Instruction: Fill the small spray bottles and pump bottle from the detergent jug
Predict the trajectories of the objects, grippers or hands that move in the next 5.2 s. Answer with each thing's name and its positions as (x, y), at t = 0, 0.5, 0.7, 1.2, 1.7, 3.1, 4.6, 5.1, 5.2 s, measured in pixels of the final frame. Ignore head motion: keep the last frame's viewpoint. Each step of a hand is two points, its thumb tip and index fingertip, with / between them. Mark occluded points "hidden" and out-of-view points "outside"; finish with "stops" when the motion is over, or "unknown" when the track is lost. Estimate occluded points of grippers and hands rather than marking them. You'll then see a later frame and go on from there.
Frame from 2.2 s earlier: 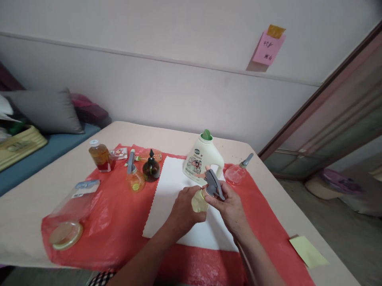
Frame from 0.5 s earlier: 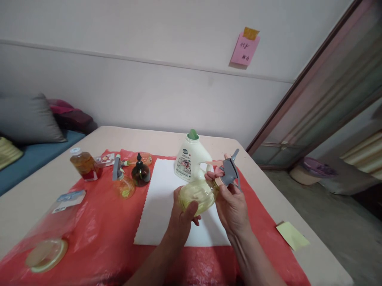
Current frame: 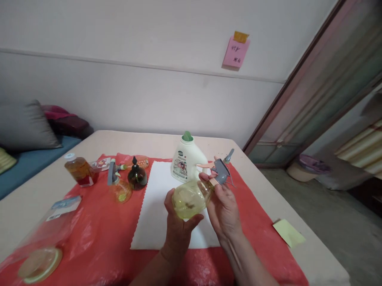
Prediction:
yellow spray bottle with grey trigger: (192, 198) (197, 202) (195, 202) (192, 195) (199, 201) (242, 183) (237, 172) stops
left hand: (200, 210)/(174, 191) (185, 192)/(196, 202) (185, 193)/(193, 200) (199, 208)/(175, 188) (185, 194)/(195, 195) (191, 201)/(185, 197) (148, 177)/(144, 168) (149, 173)/(145, 163) (150, 172)/(148, 163)
right hand: (216, 182)/(212, 176) (217, 186)/(212, 177) (214, 185)/(210, 177) (214, 182)/(211, 176) (222, 180)/(216, 177) (249, 167)/(250, 169) (189, 200)/(190, 192) (187, 205)/(184, 199) (187, 204)/(184, 199)

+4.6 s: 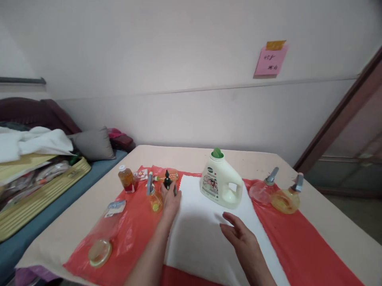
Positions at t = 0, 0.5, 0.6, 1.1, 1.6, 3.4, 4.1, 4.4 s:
dark green round pump bottle: (169, 191) (171, 188) (172, 188) (169, 190) (169, 190) (198, 214) stops
black pump head: (167, 179) (169, 177) (171, 175) (190, 188) (189, 192) stops
white detergent jug with green spout: (220, 181) (220, 181) (220, 181) (220, 181) (220, 181) (218, 180) (281, 222) (286, 227)
left hand: (179, 192)/(175, 182) (180, 188)/(176, 178) (181, 187)/(178, 177) (192, 207)/(197, 196) (186, 198)/(186, 188) (188, 202)/(188, 197) (233, 226)/(223, 209) (228, 214)/(229, 216)
right hand: (222, 224)/(222, 215) (219, 230)/(215, 221) (220, 229)/(216, 221) (226, 223)/(224, 215) (224, 224)/(221, 216) (212, 185)/(218, 181) (264, 233)/(270, 222) unknown

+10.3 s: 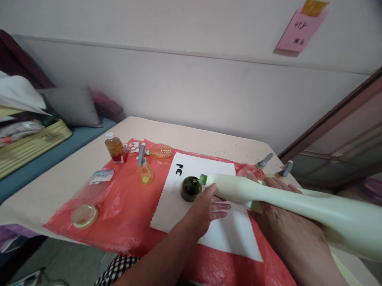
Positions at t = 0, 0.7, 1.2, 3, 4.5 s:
white detergent jug with green spout: (288, 205) (288, 205) (288, 206) hidden (227, 159)
left hand: (215, 183)/(223, 190) (215, 184)/(224, 191) (215, 183)/(223, 191) (223, 193)/(221, 191) (179, 180)/(177, 179)

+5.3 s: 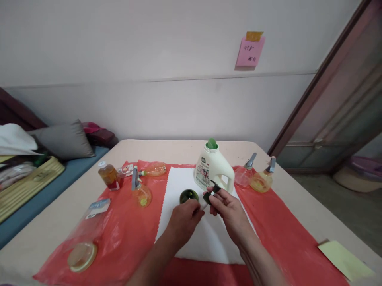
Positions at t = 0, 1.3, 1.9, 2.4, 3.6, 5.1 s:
dark green round pump bottle: (189, 199) (201, 203) (202, 206) (204, 208) (213, 215) (240, 231)
black pump head: (211, 193) (219, 186) (214, 193) (216, 194) (214, 195) (229, 198)
left hand: (202, 211)/(200, 216) (203, 215)/(197, 191) (201, 216)/(197, 190) (203, 218)/(200, 192) (212, 222)/(201, 193) (219, 232)/(210, 199)
right hand: (209, 195)/(205, 189) (214, 194)/(215, 183) (209, 201)/(209, 190) (206, 201)/(209, 190) (208, 203)/(211, 191) (222, 213)/(218, 199)

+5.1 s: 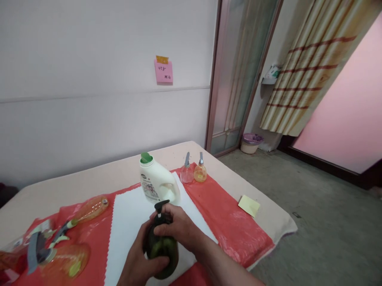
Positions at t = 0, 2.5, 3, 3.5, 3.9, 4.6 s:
dark green round pump bottle: (162, 249) (163, 208) stops
black pump head: (161, 212) (186, 180) stops
yellow translucent spray bottle: (67, 262) (59, 260) (144, 239) (153, 261) (151, 244) (84, 245)
grey spray trigger head: (36, 250) (31, 243) (146, 218) (154, 204) (150, 206) (160, 202)
left hand: (164, 252)/(155, 218) (76, 244)/(56, 249) (154, 246)/(145, 226) (146, 270)/(147, 236) (163, 258)/(150, 226) (89, 239)/(75, 227)
right hand: (153, 235)/(154, 218) (174, 193)/(178, 182) (138, 236)/(141, 222) (150, 221)/(148, 216) (145, 221)/(144, 220) (161, 214)/(159, 210)

